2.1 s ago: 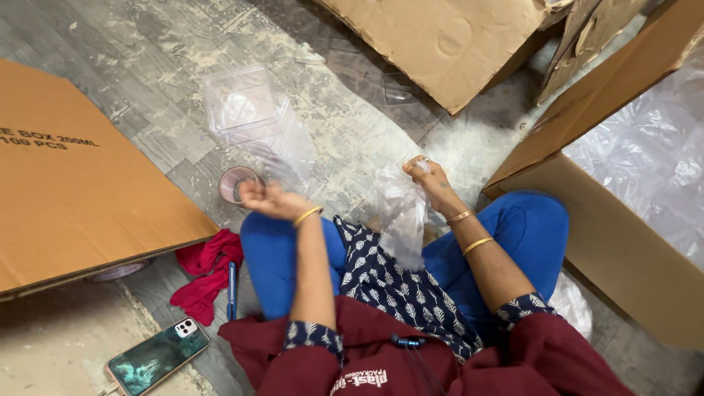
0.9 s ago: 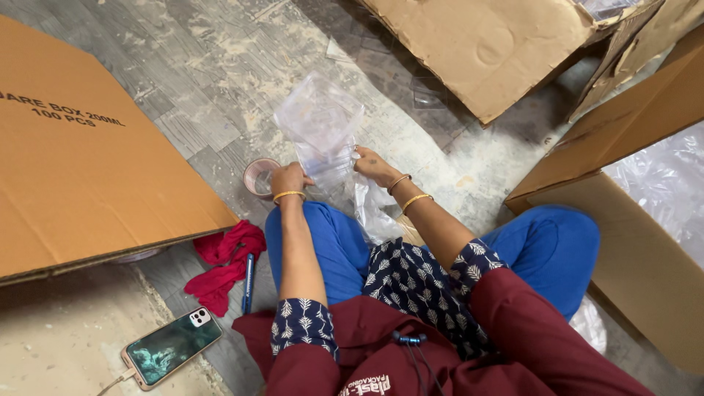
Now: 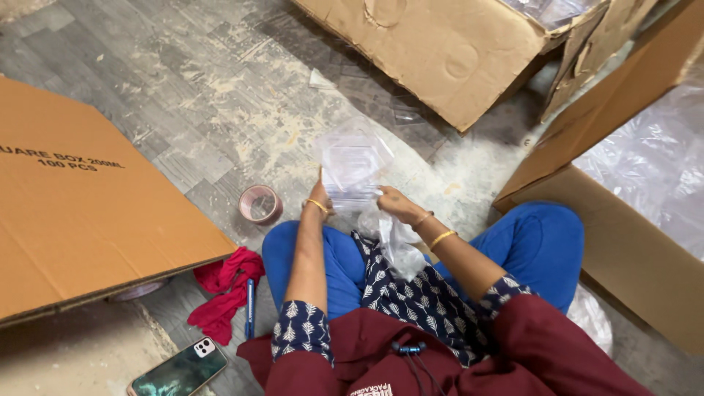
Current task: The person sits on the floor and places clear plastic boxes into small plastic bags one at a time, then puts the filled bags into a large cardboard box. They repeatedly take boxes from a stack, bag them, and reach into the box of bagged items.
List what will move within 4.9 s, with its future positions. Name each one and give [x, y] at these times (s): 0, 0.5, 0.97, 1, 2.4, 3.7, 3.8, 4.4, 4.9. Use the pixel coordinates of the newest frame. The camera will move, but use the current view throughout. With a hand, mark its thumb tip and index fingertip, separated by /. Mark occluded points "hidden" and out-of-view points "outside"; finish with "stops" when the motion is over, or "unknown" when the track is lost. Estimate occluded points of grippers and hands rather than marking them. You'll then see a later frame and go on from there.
stack of clear plastic boxes: [352, 171] [407, 178] [413, 179] stops
bunch of clear plastic bags: [396, 240] [418, 241] [430, 232] [430, 227] [461, 302] [478, 273] [469, 261] [475, 243] [486, 257]
small clear plastic bag: hidden hidden hidden hidden [445, 274] [444, 243] [437, 223] [427, 203] [438, 225]
clear square plastic box: hidden hidden hidden hidden [419, 162] [419, 162] [419, 162] [422, 162] [438, 199]
left hand: [319, 151]/[348, 172] [369, 164]/[377, 181] [326, 163]/[329, 161] [320, 164]/[318, 158] [430, 239]/[424, 238] [399, 208]/[385, 207] [397, 196]/[385, 190] [401, 199]/[394, 184] [400, 211]/[401, 210]
right hand: [375, 200]/[363, 196] [401, 195]/[396, 201] [432, 193]/[428, 198] [439, 190]/[434, 200] [473, 226]/[463, 224] [481, 213]/[486, 213] [471, 185]/[479, 187] [458, 166]/[448, 169] [474, 183]/[465, 186]

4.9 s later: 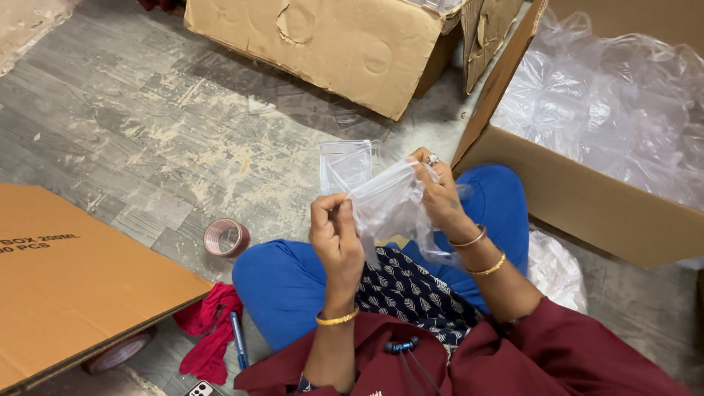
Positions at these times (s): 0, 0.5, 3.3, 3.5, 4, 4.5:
bunch of clear plastic bags: [440, 225] [468, 234] [669, 200] [629, 178] [454, 205] [460, 207]
small clear plastic bag: [387, 207] [406, 239] hidden hidden hidden hidden
clear square plastic box: [374, 183] [404, 231] hidden hidden hidden hidden
small clear plastic bag: hidden hidden hidden hidden [449, 228] [428, 228]
left hand: [346, 203]/[347, 202] [370, 224]/[370, 194] [392, 219]/[392, 208] [388, 218]/[390, 206] [433, 212]/[424, 203] [395, 222]/[391, 227]
right hand: [411, 160]/[405, 166] [438, 207]/[419, 184] [677, 164]/[691, 157] [639, 140]/[649, 131] [462, 199]/[454, 168] [437, 196]/[435, 195]

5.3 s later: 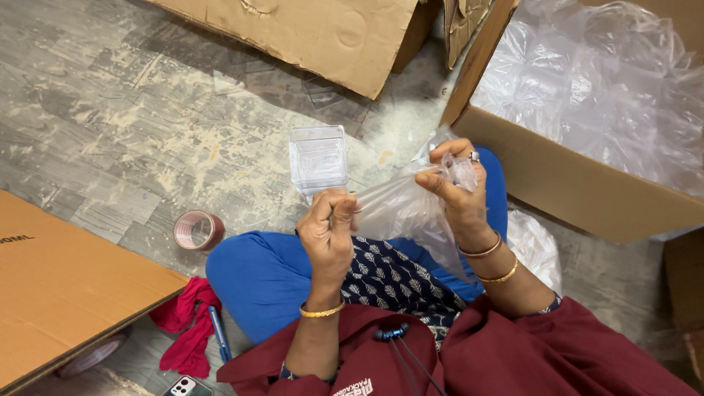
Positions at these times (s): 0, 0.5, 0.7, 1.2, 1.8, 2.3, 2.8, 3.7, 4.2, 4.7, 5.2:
bunch of clear plastic bags: [442, 204] [445, 202] [456, 202] [466, 176] [465, 179] [451, 176] [450, 178] [457, 197] [453, 246] [414, 210] [431, 200]
small clear plastic bag: [396, 207] [401, 205] [398, 207] [406, 215] [406, 220] [405, 226] [393, 233] [394, 263] [377, 264] [352, 217] [403, 275]
clear square plastic box: [318, 152] [318, 152] [318, 152] [318, 152] [318, 152] [318, 152] [318, 152] [318, 152] [318, 152] [323, 154] [355, 182]
left hand: [352, 197]/[356, 204] [358, 199]/[355, 198] [364, 200]/[359, 197] [378, 202]/[379, 207] [391, 215]/[392, 211] [391, 214]/[385, 199] [361, 201]/[358, 197] [388, 207]/[380, 202] [315, 208]/[309, 204] [289, 177]/[289, 169] [319, 202]/[305, 189]
right hand: [421, 173]/[436, 155] [428, 167]/[450, 162] [424, 171]/[439, 158] [424, 176]/[426, 183] [423, 178]/[416, 192] [416, 176]/[407, 193] [406, 189]/[403, 190] [400, 192]/[400, 192] [419, 176]/[420, 182] [359, 162]/[358, 162] [404, 172]/[372, 161]

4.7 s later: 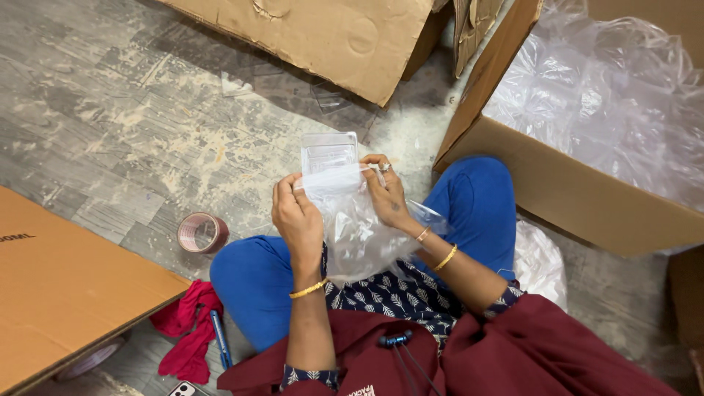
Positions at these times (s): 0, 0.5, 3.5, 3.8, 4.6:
bunch of clear plastic bags: [420, 220] [440, 211] hidden hidden [399, 212]
small clear plastic bag: [357, 225] [411, 288] hidden hidden hidden
clear square plastic box: [331, 161] [365, 192] hidden hidden hidden
left hand: [296, 183]/[296, 175] [328, 211]/[313, 197] [371, 192]/[373, 186] [360, 199]/[358, 192] [382, 228]/[361, 205]
right hand: [366, 170]/[364, 169] [414, 182]/[380, 169] unknown

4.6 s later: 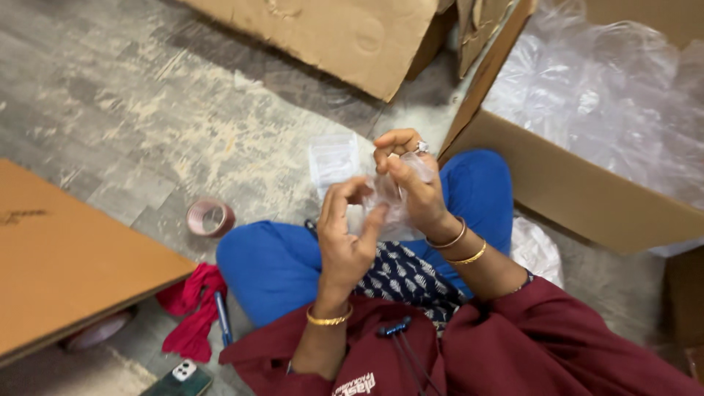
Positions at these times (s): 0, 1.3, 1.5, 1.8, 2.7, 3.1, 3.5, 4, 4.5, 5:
bunch of clear plastic bags: [398, 198] [387, 164] [383, 143] [405, 153] stops
small clear plastic bag: [381, 202] [364, 190] [368, 184] [381, 205] [357, 197] [359, 196] [371, 209] [384, 236] [410, 240] [397, 255]
clear square plastic box: [333, 156] [333, 156] [333, 156] [333, 156] [333, 156] [338, 161] [348, 162] [360, 178] [405, 232] [402, 259]
left hand: [382, 208]/[362, 187] [354, 198]/[348, 197] [369, 204]/[359, 199] [387, 216]/[376, 209] [313, 175]/[299, 160] [314, 177]/[314, 165] [329, 193]/[323, 189] [332, 218]/[301, 190] [379, 237]/[382, 205] [371, 214]/[377, 209]
right hand: [394, 160]/[386, 139] [389, 185]/[394, 163] [388, 188]/[391, 181] [386, 190]/[391, 199] [367, 161]/[375, 160] [369, 163]/[367, 165] [389, 161]/[386, 160] [412, 181]/[393, 138] [424, 176]/[411, 179] [390, 243]/[387, 223]

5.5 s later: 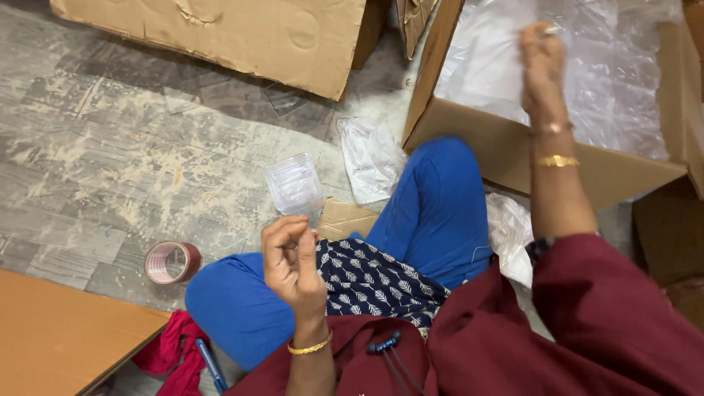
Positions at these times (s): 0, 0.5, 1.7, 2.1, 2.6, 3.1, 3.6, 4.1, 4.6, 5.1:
small clear plastic bag: [495, 64] [469, 72] hidden hidden hidden hidden hidden hidden hidden hidden
clear square plastic box: [493, 66] [467, 77] hidden hidden hidden hidden hidden hidden hidden hidden
small clear plastic bag: hidden hidden [367, 162] [350, 209] [354, 252] [357, 263] [354, 266] [366, 256] [327, 227] [334, 219]
left hand: [305, 233]/[302, 226] [285, 233]/[282, 228] [261, 238]/[258, 233] [341, 221]/[320, 203] [329, 218]/[323, 216] [329, 218]/[331, 220] [320, 221]/[325, 228] [336, 251]/[340, 246] [282, 198]/[274, 194] [275, 199]/[275, 198]
right hand: [520, 35]/[514, 41] [396, 121]/[394, 116] [359, 163]/[361, 160] [350, 195]/[350, 190] [353, 191]/[360, 186] [352, 201]/[353, 197] [348, 218]/[360, 209] [355, 205]/[355, 215] [337, 171]/[344, 171] [328, 174]/[326, 177]

